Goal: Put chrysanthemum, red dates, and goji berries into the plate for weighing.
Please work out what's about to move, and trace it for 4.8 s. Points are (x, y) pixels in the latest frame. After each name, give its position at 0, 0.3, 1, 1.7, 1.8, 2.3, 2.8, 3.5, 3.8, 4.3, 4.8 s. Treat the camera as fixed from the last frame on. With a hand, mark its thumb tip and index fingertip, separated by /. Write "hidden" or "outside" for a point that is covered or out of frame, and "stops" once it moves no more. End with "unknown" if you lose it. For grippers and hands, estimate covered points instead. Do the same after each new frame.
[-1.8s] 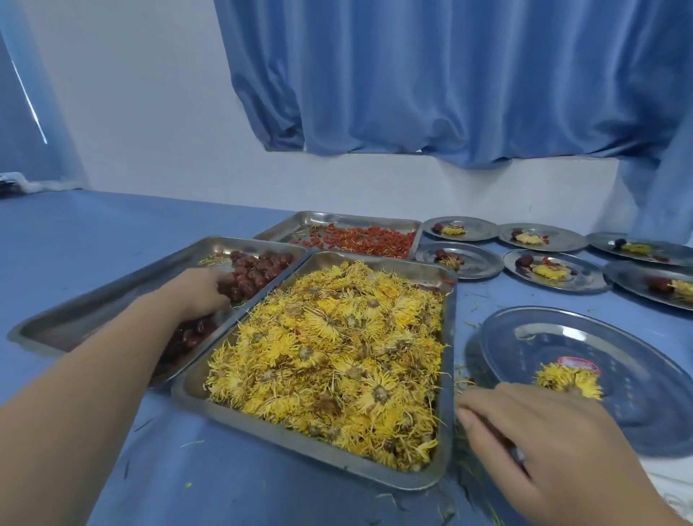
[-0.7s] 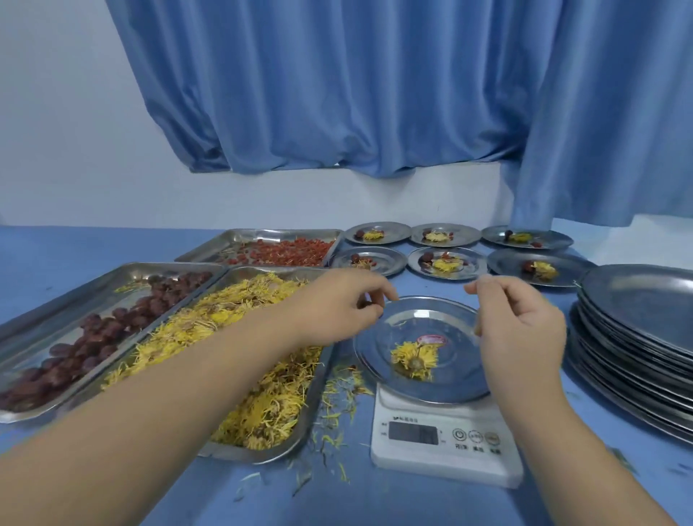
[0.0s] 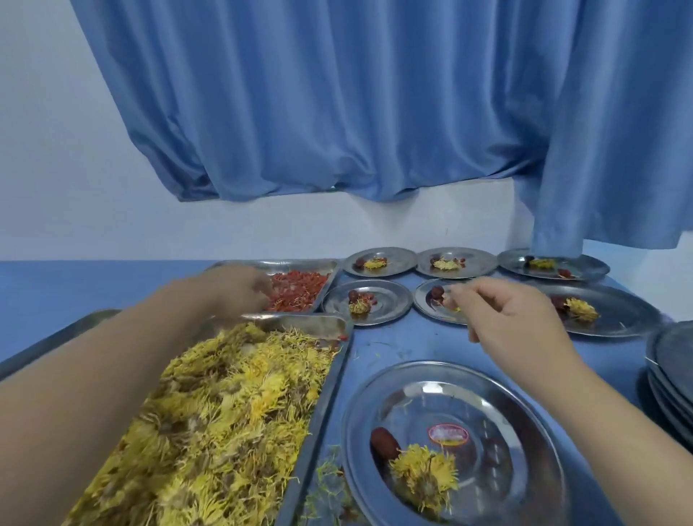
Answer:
pinch of goji berries: hidden hidden hidden hidden hidden (295, 293) (295, 274) (436, 380) (430, 418) stops
left hand: (267, 298)/(272, 301) (285, 291)/(282, 296) (288, 305)/(296, 314) (287, 304)/(305, 312) (285, 304)/(302, 312) (290, 295)/(297, 293) (295, 280)/(300, 277) (439, 392)/(460, 372) (437, 376)/(453, 366) (423, 354)/(432, 363) (373, 359)/(390, 352)
right hand: (452, 286)/(456, 317) (470, 292)/(459, 296) (473, 299)/(461, 301) (476, 298)/(465, 307) (476, 300)/(465, 307) (474, 298)/(465, 307) (472, 297)/(463, 310) (447, 299)/(443, 316) (469, 272)/(467, 295) (561, 386)/(571, 419) (551, 395)/(560, 425)

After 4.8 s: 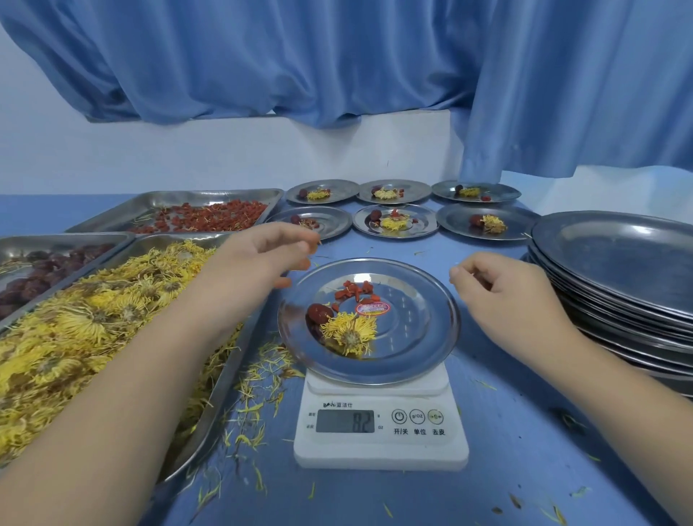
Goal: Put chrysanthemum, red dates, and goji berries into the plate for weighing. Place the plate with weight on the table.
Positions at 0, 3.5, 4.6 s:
steel plate with red sticker: (369, 320) (310, 185) (317, 185)
dried red date: (319, 314) (297, 175) (312, 180)
pinch of goji berries: (356, 292) (314, 181) (331, 186)
round yellow chrysanthemum: (350, 332) (299, 184) (304, 186)
left hand: (305, 242)/(321, 236) (72, 111)/(131, 105) (302, 253)/(333, 243)
right hand: (454, 267)/(459, 289) (317, 185)/(317, 185) (642, 282)/(638, 258)

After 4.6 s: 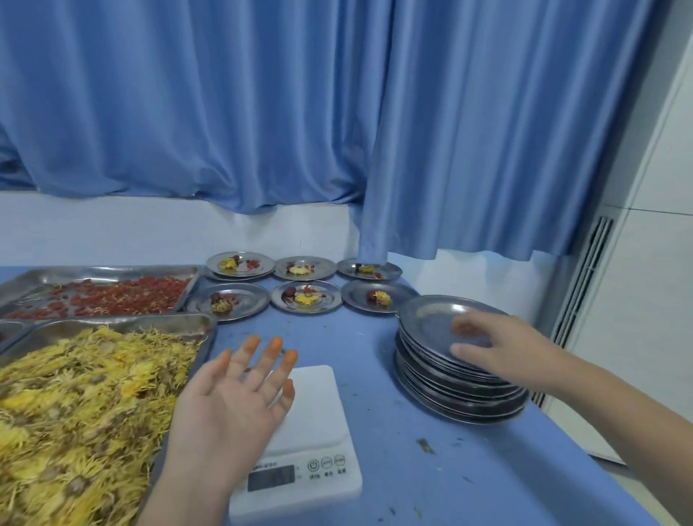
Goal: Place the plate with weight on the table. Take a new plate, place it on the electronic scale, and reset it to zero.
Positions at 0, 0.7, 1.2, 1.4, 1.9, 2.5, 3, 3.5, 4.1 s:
plain round steel plate: (455, 328) (458, 327) (438, 323) (371, 342) (303, 389) (294, 396) stops
left hand: (241, 346)/(263, 335) (199, 371)/(225, 344) (167, 382)/(194, 349) (153, 380)/(174, 363) (124, 386)/(153, 363) (129, 387)/(155, 366) (134, 386)/(162, 365) (155, 377)/(181, 362) (196, 372)/(209, 361)
right hand: (452, 348)/(452, 332) (456, 363)/(462, 353) (479, 347)/(484, 361) (422, 369)/(423, 385) (353, 423)/(341, 435) (350, 480)/(357, 478) (333, 492)/(338, 466) (375, 440)/(379, 447) (357, 409)/(346, 409)

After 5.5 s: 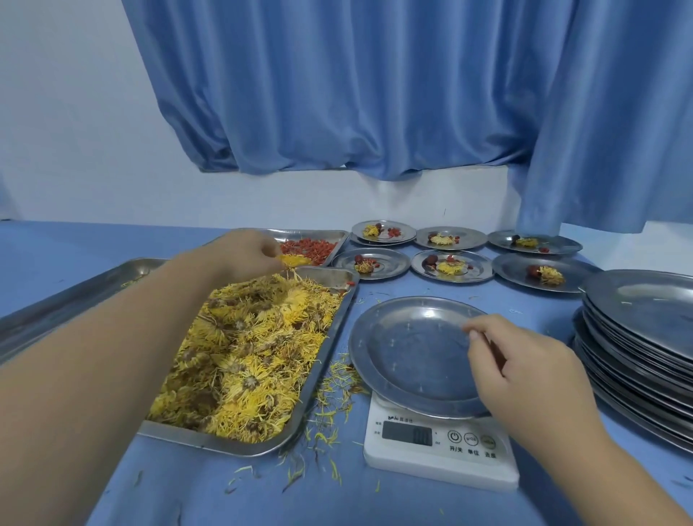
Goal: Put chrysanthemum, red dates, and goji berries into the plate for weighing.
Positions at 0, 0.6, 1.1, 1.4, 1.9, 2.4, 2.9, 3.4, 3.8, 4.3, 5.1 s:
flat yellow chrysanthemum: (292, 260) (296, 263) (428, 324) (430, 351) stops
dried red date: hidden hidden hidden hidden hidden hidden hidden (217, 278) (372, 328) (389, 351) (389, 351)
left hand: (282, 263)/(269, 269) (286, 268)/(275, 283) (415, 319)/(408, 321) (402, 335)/(420, 323) (269, 293)/(285, 288) (139, 289)/(159, 281) (146, 319)/(148, 323) (225, 289)/(229, 268) (376, 338)/(375, 323) (356, 297)/(358, 282) (296, 253)/(298, 254)
right hand: (476, 347)/(467, 345) (486, 337)/(474, 342) (496, 335)/(481, 337) (491, 337)/(478, 342) (344, 379)/(344, 396) (304, 361)/(301, 366) (300, 360)/(299, 364) (368, 322)/(342, 332) (496, 289)/(481, 276) (436, 250)/(419, 245) (427, 254)/(418, 259)

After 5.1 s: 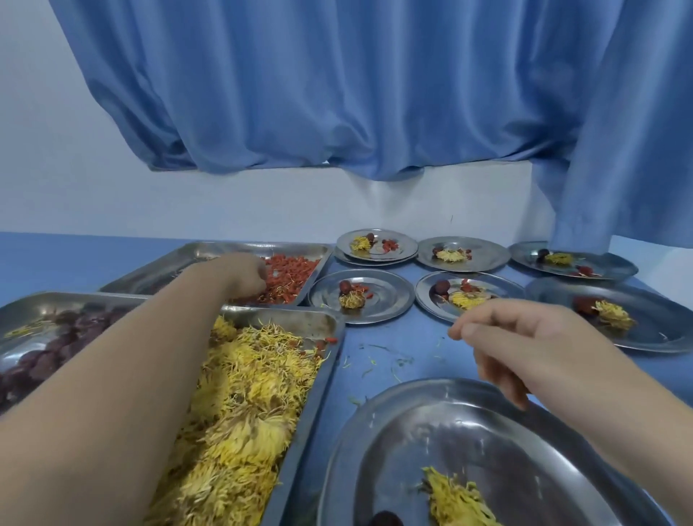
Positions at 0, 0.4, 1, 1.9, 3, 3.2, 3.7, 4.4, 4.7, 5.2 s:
plain round steel plate: (482, 488) (482, 488) (482, 488) (482, 488) (482, 488) (482, 488) (482, 488) (482, 488) (482, 488) (486, 523)
pinch of goji berries: hidden hidden (261, 269) (388, 377) (406, 455) (409, 460) stops
left hand: (259, 282)/(263, 282) (263, 296)/(278, 282) (256, 275)/(265, 274) (392, 391)/(418, 389) (441, 396)/(429, 411) (438, 406)/(438, 390) (449, 392)/(433, 418) (449, 417)/(436, 396) (365, 407)/(383, 415) (308, 426)/(338, 447)
right hand: (462, 322)/(446, 330) (482, 314)/(460, 320) (487, 313)/(468, 321) (554, 274)/(543, 304) outside outside outside outside outside outside

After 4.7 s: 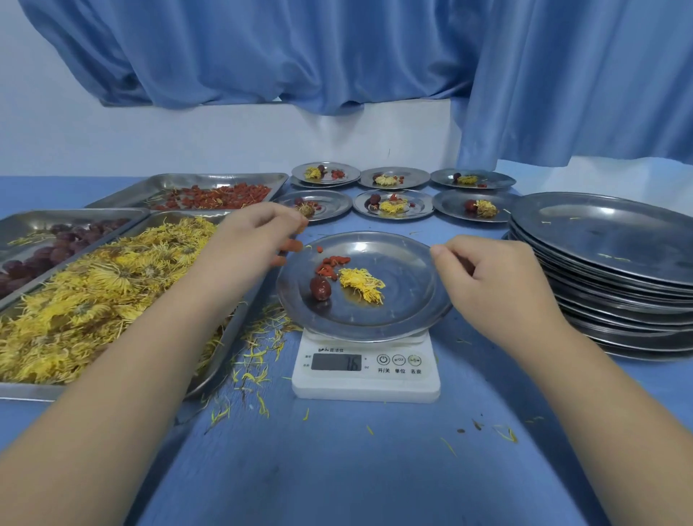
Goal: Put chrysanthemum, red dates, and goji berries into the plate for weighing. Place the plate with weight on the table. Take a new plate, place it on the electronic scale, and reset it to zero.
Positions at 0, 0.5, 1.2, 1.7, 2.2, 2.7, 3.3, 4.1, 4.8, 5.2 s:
plain round steel plate: (365, 285) (369, 286) (354, 238) (307, 180) (298, 193) (289, 192) stops
plain round steel plate: (609, 236) (609, 236) (609, 236) (609, 236) (609, 236) (609, 236) (609, 236) (588, 224) (535, 206) (417, 252)
flat yellow chrysanthemum: (362, 284) (362, 284) (350, 239) (305, 183) (297, 196) (288, 195) stops
dried red date: (321, 287) (321, 287) (307, 239) (286, 180) (281, 192) stops
pinch of goji berries: (331, 266) (331, 266) (320, 222) (296, 175) (290, 189) (283, 188) stops
left hand: (298, 213)/(309, 221) (267, 217)/(283, 227) (214, 199)/(238, 193) (171, 207)/(215, 198) (171, 208)/(213, 194) (175, 202)/(218, 192) (236, 203)/(283, 196) (273, 219)/(314, 216) (267, 217)/(304, 212) (227, 210)/(250, 202)
right hand: (438, 245)/(461, 281) (445, 269)/(457, 284) (430, 242)/(439, 234) (353, 188)/(349, 175) (339, 196)/(338, 190) (320, 205)/(324, 196) (380, 191)/(380, 183) (571, 257)/(550, 229) (565, 230)/(576, 238) (444, 286)/(438, 298)

